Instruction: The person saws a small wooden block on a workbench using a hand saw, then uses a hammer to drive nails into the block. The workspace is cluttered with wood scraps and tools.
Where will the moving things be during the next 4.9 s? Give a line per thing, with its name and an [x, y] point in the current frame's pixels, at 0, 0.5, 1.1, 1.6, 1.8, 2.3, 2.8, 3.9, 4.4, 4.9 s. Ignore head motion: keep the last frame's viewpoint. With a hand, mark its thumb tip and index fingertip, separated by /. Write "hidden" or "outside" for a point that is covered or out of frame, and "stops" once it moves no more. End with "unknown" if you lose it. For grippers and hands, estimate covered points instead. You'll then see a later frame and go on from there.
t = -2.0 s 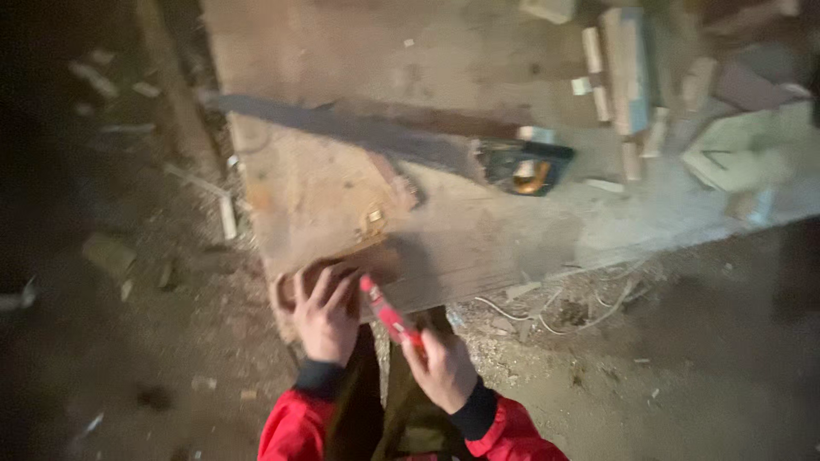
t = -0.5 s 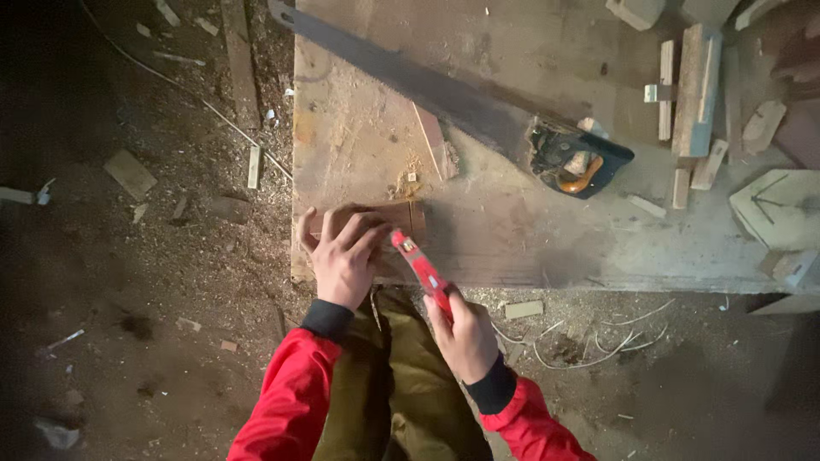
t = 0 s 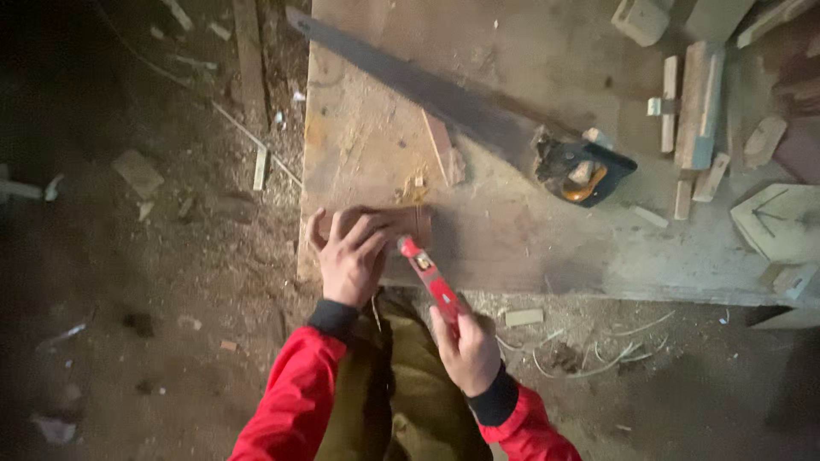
red claw hammer: [432, 279] [467, 318] [432, 279] [409, 280] [421, 276] [431, 285] [467, 278] [475, 260] [452, 272] [478, 274]
brown wooden block assembly: [378, 230] [370, 230] [372, 236] [379, 232] [381, 236] [391, 242] [414, 222] [414, 230] [391, 234] [414, 236]
left hand: [389, 238]/[396, 226] [368, 258]/[337, 198] [367, 262]/[342, 202] [368, 261]/[344, 206] [370, 267]/[346, 210] [386, 275]/[352, 230] [389, 266]/[377, 203] [394, 261]/[382, 200] [404, 266]/[391, 204] [393, 271]/[371, 212]
right hand: [433, 307]/[443, 304] [459, 328]/[458, 319] [429, 311]/[437, 308] [418, 309]/[427, 315] [420, 308]/[428, 313] [432, 314]/[441, 321] [457, 314]/[463, 319] [478, 295]/[482, 289] [473, 301]/[472, 299] [483, 301]/[490, 304]

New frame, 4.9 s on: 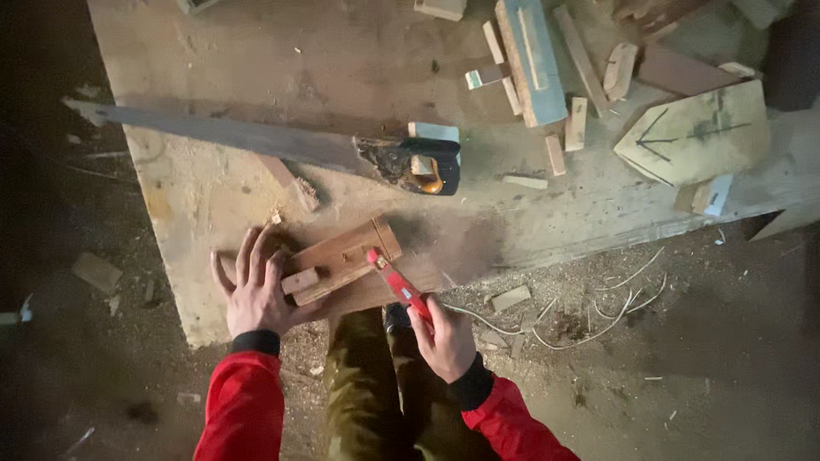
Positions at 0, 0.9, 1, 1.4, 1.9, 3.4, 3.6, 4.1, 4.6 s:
red claw hammer: [401, 287] [400, 300] [389, 292] [415, 305] [377, 293] [393, 272] [397, 267] [389, 261] [370, 265]
brown wooden block assembly: [333, 264] [326, 265] [326, 265] [342, 259] [325, 274] [312, 244] [314, 243] [329, 242] [311, 244]
left hand: [321, 305]/[280, 254] [315, 314]/[277, 254] [314, 309]/[279, 255] [319, 298]/[288, 248] [316, 313]/[276, 264] [303, 291]/[257, 239] [297, 295]/[251, 240] [304, 291]/[272, 238] [292, 295]/[258, 245]
right hand: [411, 313]/[421, 313] [413, 318]/[414, 309] [409, 318]/[414, 308] [424, 318]/[427, 305] [400, 321]/[407, 317] [405, 304]/[413, 302] [408, 300]/[412, 298] [396, 295]/[405, 293] [388, 296]/[400, 294]

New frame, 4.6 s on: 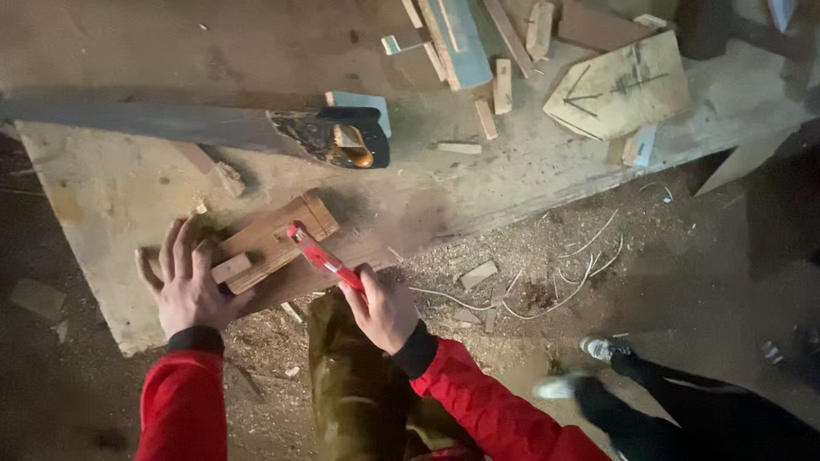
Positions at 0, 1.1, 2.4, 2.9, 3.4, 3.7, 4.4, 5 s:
red claw hammer: [324, 260] [348, 251] [346, 235] [345, 231] [370, 231] [360, 231] [387, 253] [346, 229]
brown wooden block assembly: [266, 246] [280, 239] [283, 228] [281, 227] [280, 225] [281, 219] stops
left hand: [251, 300]/[209, 251] [269, 283]/[223, 233] [268, 277]/[223, 225] [268, 276]/[224, 223] [265, 277]/[224, 222] [265, 275]/[221, 219] [267, 271]/[222, 215] [265, 269]/[222, 217]
right hand: [345, 289]/[358, 287] [363, 273]/[369, 262] [356, 265]/[368, 265] [356, 261]/[367, 260] [368, 267]/[376, 259] [364, 266]/[375, 256] [366, 266]/[364, 254] [354, 257]/[366, 261]

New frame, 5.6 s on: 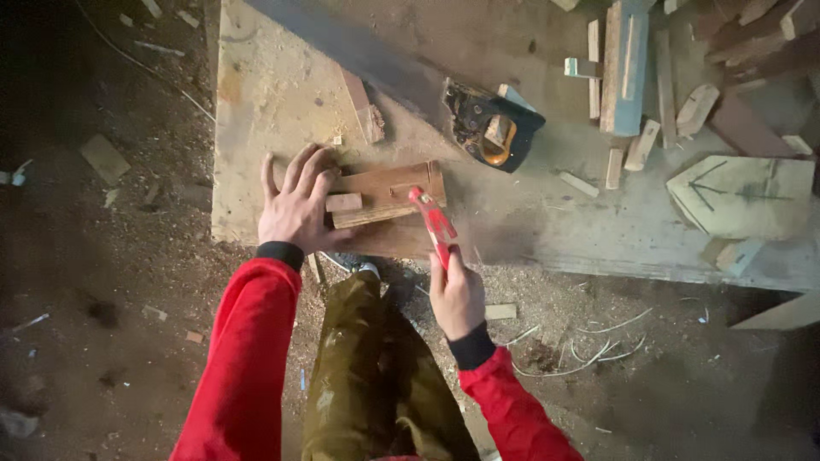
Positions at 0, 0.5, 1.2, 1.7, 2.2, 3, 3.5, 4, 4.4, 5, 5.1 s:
red claw hammer: [436, 227] [439, 245] [426, 235] [485, 313] [429, 240] [433, 246] [433, 245] [435, 240] [434, 241] [500, 311] [450, 257]
right hand: [437, 258]/[441, 257] [445, 295]/[448, 282] [434, 290]/[434, 295] [454, 302]/[443, 314] [434, 301]/[434, 286] [440, 297]/[438, 291] [439, 294]/[436, 299] [443, 296]/[439, 303] [440, 302]/[438, 297] [467, 328]/[458, 326] [445, 303]/[443, 288]

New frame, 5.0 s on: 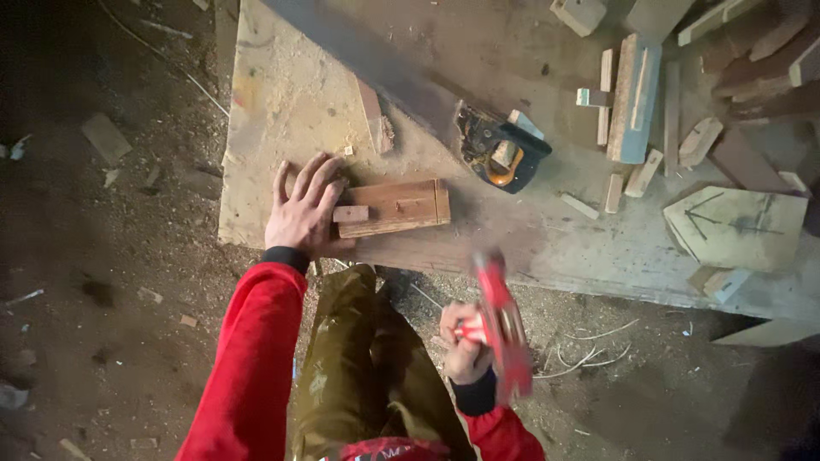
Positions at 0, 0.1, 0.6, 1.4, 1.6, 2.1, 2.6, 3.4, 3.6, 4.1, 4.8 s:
red claw hammer: [497, 323] [450, 264] [426, 261] [428, 256] [427, 249] [424, 262] [472, 290] [463, 288] [447, 252] [452, 268] [448, 262]
right hand: [464, 338]/[455, 335] [443, 310]/[441, 295] [431, 307]/[426, 319] [437, 303]/[433, 310] [437, 306]/[432, 319] [436, 313]/[433, 320] [457, 324]/[449, 327] [445, 309]/[437, 321] [446, 302]/[439, 319] [451, 306]/[447, 318] [457, 302]/[453, 323]

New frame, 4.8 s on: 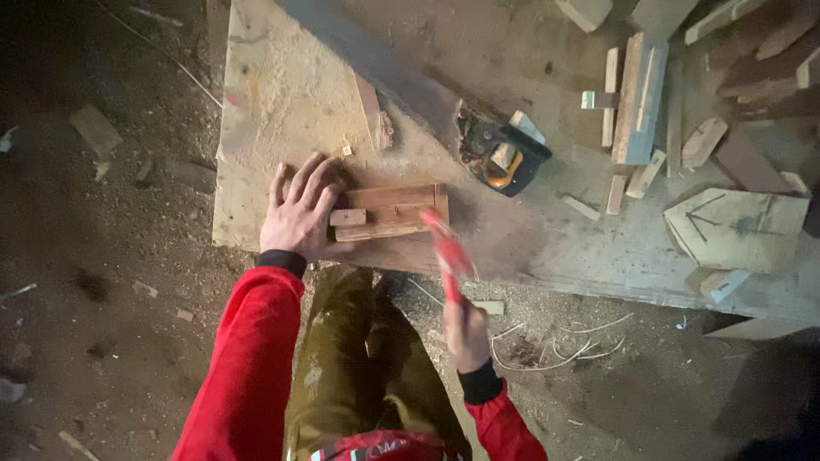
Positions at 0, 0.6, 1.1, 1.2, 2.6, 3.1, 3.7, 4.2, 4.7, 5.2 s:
red claw hammer: [447, 256] [460, 268] [497, 230] [515, 229] [638, 226] [669, 227] [562, 264] [540, 257] [563, 256] [574, 250]
brown wooden block assembly: [382, 213] [382, 202] [373, 204] [373, 212] [526, 248] [546, 244] [502, 244] [514, 239] stops
left hand: [345, 240]/[328, 176] [346, 239]/[335, 175] [344, 239]/[326, 178] [348, 250]/[323, 188] [532, 270]/[526, 219] [554, 267]/[521, 223] [485, 270]/[459, 229] [500, 262]/[494, 224] [507, 267]/[498, 224] [502, 255]/[492, 228]
right hand: [455, 297]/[450, 318] [451, 299]/[443, 310] [499, 290]/[489, 312] [514, 289]/[503, 310] [656, 275]/[643, 292] [663, 267]/[656, 271] [586, 296]/[588, 285] [561, 285]/[565, 282] [570, 281]/[573, 287] [587, 276]/[581, 283]

